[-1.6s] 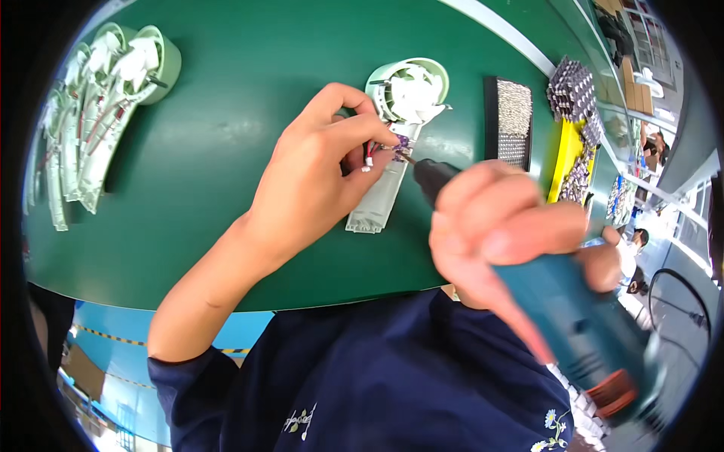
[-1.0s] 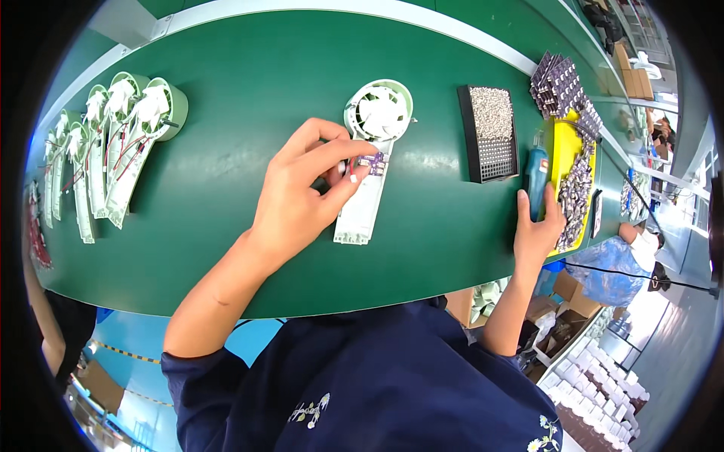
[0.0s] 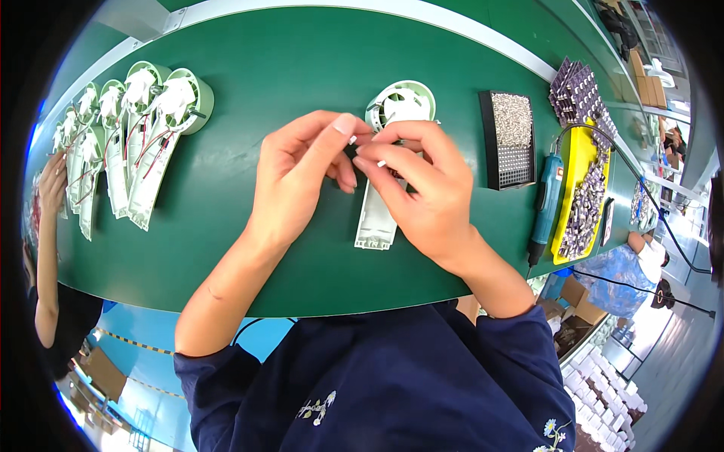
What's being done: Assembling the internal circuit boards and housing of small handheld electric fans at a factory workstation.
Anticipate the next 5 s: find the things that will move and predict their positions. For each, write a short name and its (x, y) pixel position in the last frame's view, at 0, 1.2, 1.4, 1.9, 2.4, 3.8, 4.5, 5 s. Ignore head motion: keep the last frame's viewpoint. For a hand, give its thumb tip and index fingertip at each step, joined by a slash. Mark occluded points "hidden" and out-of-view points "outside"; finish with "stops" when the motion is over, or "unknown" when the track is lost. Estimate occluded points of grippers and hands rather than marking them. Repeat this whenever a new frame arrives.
pale green fan housing: (388, 164) (389, 162) (405, 164) (396, 172) (393, 174) (390, 180) (392, 172) (396, 172)
left hand: (346, 120)/(365, 132) (378, 167)/(379, 158) (389, 175)/(390, 153) (393, 177)/(399, 151) (398, 176)/(404, 134) (398, 180)/(389, 97) (402, 175)/(394, 98) (409, 166)/(405, 101)
right hand: (368, 167)/(369, 152) (401, 175)/(398, 157) (420, 162)/(416, 149) (447, 166)/(445, 158) (448, 152)/(441, 144) (421, 177)/(409, 171) (433, 157)/(430, 146) (459, 154)/(449, 143)

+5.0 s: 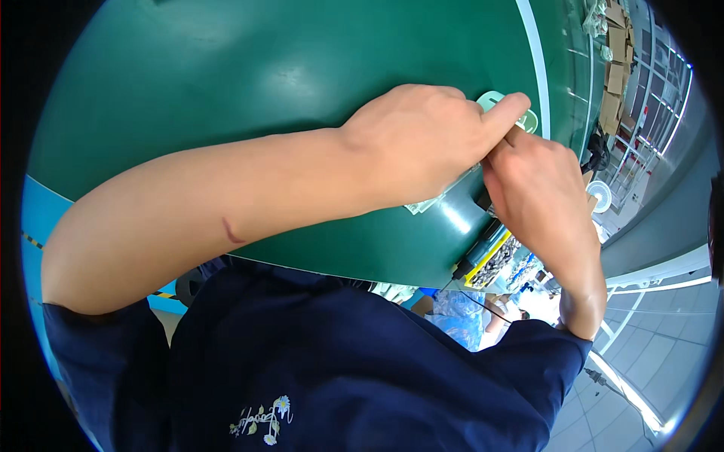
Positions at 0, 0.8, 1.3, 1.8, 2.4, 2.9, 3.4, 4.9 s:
pale green fan housing: (475, 153) (500, 154) (580, 51) (592, 37) (592, 37) (592, 37) (592, 37) hidden
pale green fan housing: outside outside outside outside outside (428, 129) (427, 165) (444, 170)
left hand: (458, 149)/(506, 104) (443, 160)/(481, 80) (427, 151)/(455, 118) (438, 133)/(443, 118) unknown
right hand: (500, 169)/(498, 155) (498, 135)/(494, 141) (587, 54)/(582, 54) (556, 9)/outside outside (402, 146)/(403, 130) (520, 230)/(523, 227) (458, 201)/(470, 179)

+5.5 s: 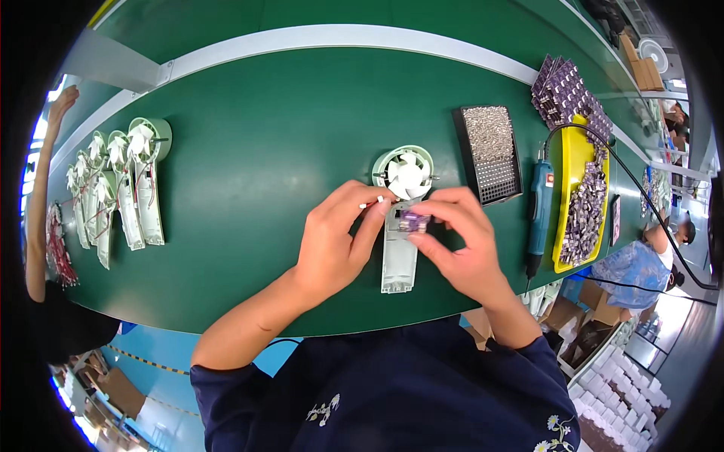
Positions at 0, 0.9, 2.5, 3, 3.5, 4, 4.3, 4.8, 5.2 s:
teal electric screwdriver: (540, 215) (540, 215) (620, 246) (600, 234) (605, 232) (603, 270) (542, 304) (491, 304) (503, 297)
pale green fan housing: (402, 217) (398, 218) (373, 217) (372, 217) (376, 218) (389, 214) (397, 213) (404, 215) (413, 214)
small purple circuit board: (413, 223) (403, 223) (388, 221) (387, 220) (390, 220) (398, 219) (401, 219) (402, 219) (408, 218)
left hand: (380, 205)/(386, 196) (383, 205)/(387, 197) (374, 228)/(379, 220) (368, 228)/(376, 219) (373, 228)/(378, 219) (382, 228)/(387, 217) (384, 229)/(388, 217) (388, 230)/(394, 218) (392, 232)/(393, 224)
right hand: (412, 239)/(416, 208) (407, 236)/(408, 212) (631, 273)/(625, 214) (593, 303)/(609, 196) (581, 297)/(601, 194) (610, 347)/(648, 235) (540, 393)/(608, 267) (501, 395)/(559, 259) (528, 398)/(576, 259)

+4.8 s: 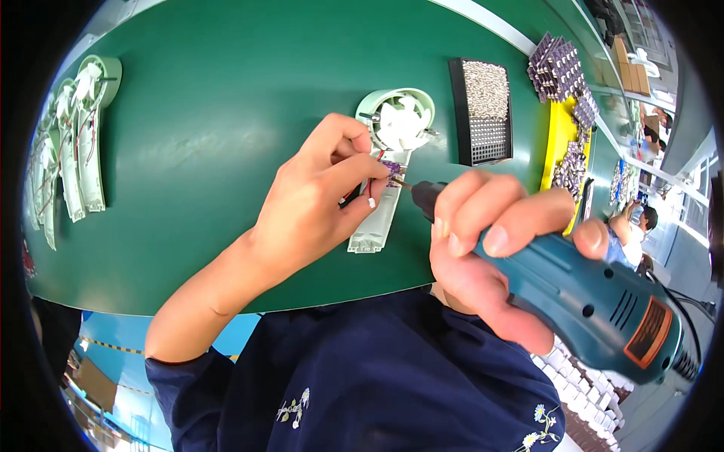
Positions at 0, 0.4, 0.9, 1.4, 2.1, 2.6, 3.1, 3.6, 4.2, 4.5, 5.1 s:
teal electric screwdriver: (554, 282) (555, 273) (530, 332) (546, 190) (535, 181) stops
pale green fan housing: (387, 169) (395, 169) (407, 167) (395, 173) (391, 172) (397, 171) (384, 164) (386, 173) (395, 171) (395, 173) (397, 167)
small purple circuit board: (390, 173) (398, 172) (410, 171) (396, 174) (398, 173) (398, 172) (385, 163) (386, 173) (395, 171) stops
left hand: (372, 184)/(382, 170) (377, 187)/(381, 177) (382, 186)/(390, 174) (382, 182)/(393, 163) (374, 180)/(390, 151) (381, 188)/(365, 137) (370, 181)/(355, 144) (369, 187)/(356, 153) (375, 189)/(364, 149) (372, 194)/(367, 148) (367, 194)/(366, 155)
right hand: (525, 386)/(621, 234) (552, 387)/(633, 236) (480, 404)/(564, 309) (532, 178)/(544, 172) (395, 193)/(390, 181) (428, 172)/(419, 147) (438, 165)/(433, 153) (422, 184)/(426, 178) (424, 183)/(427, 178) (428, 183)/(430, 178) (429, 181)/(437, 175)

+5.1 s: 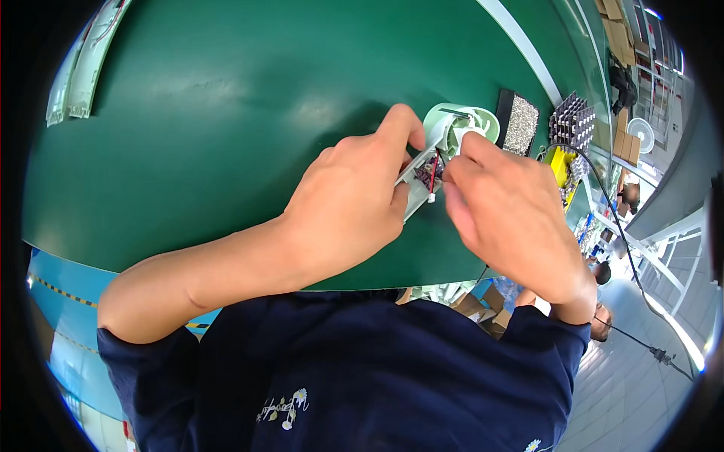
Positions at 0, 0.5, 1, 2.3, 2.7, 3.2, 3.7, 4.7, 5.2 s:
pale green fan housing: (432, 167) (432, 170) (430, 181) (437, 172) (439, 170) (433, 171) (454, 156) (497, 179) (517, 57)
small purple circuit board: (431, 171) (433, 172) hidden (431, 173) (433, 171) (433, 172) (432, 164) (430, 150) (409, 72)
left hand: (393, 184)/(405, 147) (393, 179)/(407, 145) (397, 179)/(403, 144) (402, 180)/(408, 141) (403, 178)/(410, 139) (397, 181)/(409, 147) (414, 174)/(420, 141) (403, 167)/(399, 125) (382, 102)/(366, 49)
right hand: (458, 188)/(468, 185) (460, 188)/(466, 188) (450, 196)/(432, 183) (463, 160)/(461, 145) (459, 170)/(460, 157) (456, 180)/(459, 170) (471, 192)/(465, 177) (466, 166)/(444, 169) (446, 69)/(430, 92)

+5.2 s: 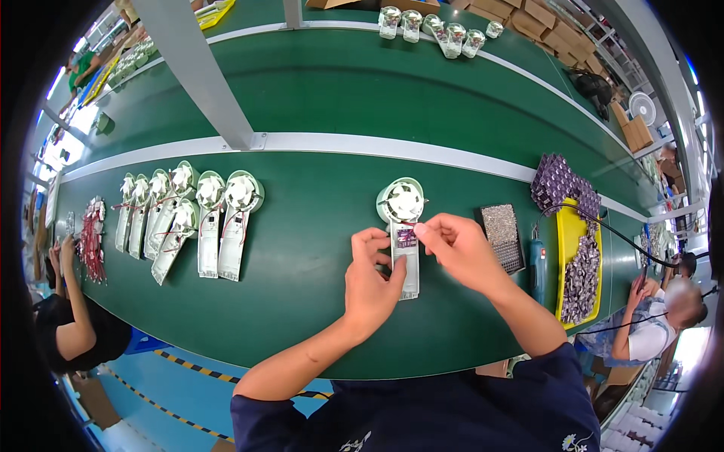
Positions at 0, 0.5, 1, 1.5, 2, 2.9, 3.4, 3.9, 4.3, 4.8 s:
pale green fan housing: (404, 235) (411, 223) (497, 73) (502, 60) (465, 24) hidden hidden hidden hidden hidden
pale green fan housing: (238, 223) (238, 223) (238, 223) (238, 223) (238, 223) (251, 210) (387, 279) (408, 294) (411, 291) (408, 295)
small purple circuit board: hidden hidden hidden hidden hidden hidden hidden hidden (552, 284) (464, 304)
left hand: (401, 259)/(380, 234) (410, 262)/(388, 235) (406, 271)/(399, 264) (400, 287)/(399, 282) (379, 253)/(372, 239) (242, 223)/(241, 215) (362, 266)/(364, 261) (398, 285)/(402, 282) (408, 313)/(412, 279) (399, 293)/(408, 285)
right hand: (420, 228)/(422, 243) (420, 224)/(423, 227) (500, 62)/(502, 70) (503, 52)/(503, 53) (408, 158)/(400, 161) (383, 341)/(370, 340) (550, 272)/(552, 263) (578, 237)/(583, 234) (561, 291)/(558, 269) (464, 318)/(464, 290)

